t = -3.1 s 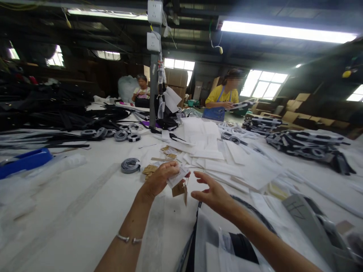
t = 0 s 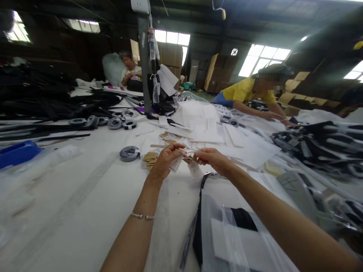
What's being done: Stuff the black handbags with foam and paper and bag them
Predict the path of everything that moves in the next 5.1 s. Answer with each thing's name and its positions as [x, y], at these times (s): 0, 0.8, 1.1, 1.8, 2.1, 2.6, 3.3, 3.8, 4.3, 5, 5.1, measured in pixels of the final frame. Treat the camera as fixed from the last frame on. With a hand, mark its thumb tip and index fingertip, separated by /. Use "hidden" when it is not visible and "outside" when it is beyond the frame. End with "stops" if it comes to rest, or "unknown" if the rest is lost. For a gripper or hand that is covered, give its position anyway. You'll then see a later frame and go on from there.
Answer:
brown hang tag with white label and string: [189, 161] [175, 158] [171, 166] [182, 154] [183, 163] [177, 163] [188, 166] [197, 164] [199, 172] [186, 159] [183, 164]
left hand: [183, 151]/[182, 148] [150, 139]/[156, 135] [148, 139]/[156, 134] [180, 152]/[182, 147] [186, 155]/[185, 155] [179, 150]/[178, 153] [182, 149]/[182, 152] [192, 151]/[187, 158] [198, 160]/[192, 165] [192, 171]/[189, 173] [187, 164]/[183, 168]
right hand: [196, 150]/[198, 154] [188, 155]/[189, 154] [178, 172]/[176, 162] [187, 145]/[186, 149] [186, 146]/[186, 150] [185, 153]/[186, 157] [189, 146]/[188, 153] [195, 153]/[194, 155] [194, 163]/[193, 161] [203, 142]/[203, 146] [207, 140]/[207, 145]

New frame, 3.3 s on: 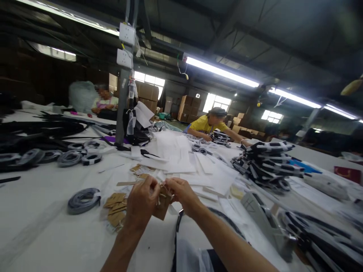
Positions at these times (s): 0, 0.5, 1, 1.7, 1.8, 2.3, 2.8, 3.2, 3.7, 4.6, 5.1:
brown hang tag with white label and string: [162, 205] [171, 201] [174, 210] [160, 196] [156, 202] [186, 198] [207, 242] [207, 228] [198, 230] [211, 212] [200, 235]
single brown cardboard tag: hidden hidden hidden [168, 182] [173, 183] [179, 194] [176, 188] [143, 220] stops
left hand: [156, 184]/[155, 188] [165, 186]/[161, 195] [172, 196]/[166, 202] [167, 210]/[163, 213] [161, 202]/[157, 208] [180, 193]/[178, 189] [179, 194]/[176, 194] [207, 219]/[202, 214] [203, 211]/[198, 198] [208, 213]/[208, 205] [204, 201]/[199, 212]
right hand: [163, 181]/[162, 188] [169, 188]/[168, 190] [168, 200]/[167, 197] [176, 174]/[177, 178] [180, 172]/[180, 176] [182, 183]/[183, 186] [196, 213]/[196, 209] [204, 201]/[205, 196] [203, 216]/[199, 206] [205, 196]/[203, 193] [205, 212]/[201, 200]

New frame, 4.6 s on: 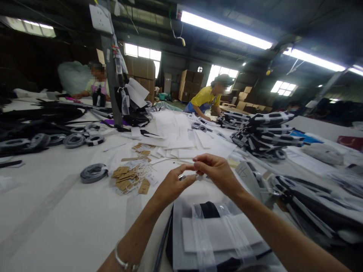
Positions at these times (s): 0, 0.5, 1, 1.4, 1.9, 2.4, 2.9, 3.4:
brown hang tag with white label and string: [198, 176] [187, 193] [195, 195] [200, 193] [200, 196] [192, 198] [193, 201] [190, 205]
black handbag wrapped in foam and paper: [216, 233] [216, 233] [216, 233] [216, 233] [216, 233] [208, 224] [211, 235] [213, 239]
left hand: [195, 176]/[197, 171] [192, 168]/[188, 177] [194, 171]/[189, 178] [194, 173]/[196, 178] [171, 189]/[176, 189] [174, 186]/[175, 180] [177, 188]/[179, 185] [168, 189]/[170, 190]
right hand: [193, 163]/[192, 162] [192, 176]/[190, 168] [200, 172]/[196, 171] [216, 156]/[217, 164] [185, 193]/[186, 194] [180, 190]/[177, 188] [179, 192]/[180, 192] [186, 204]/[182, 199]

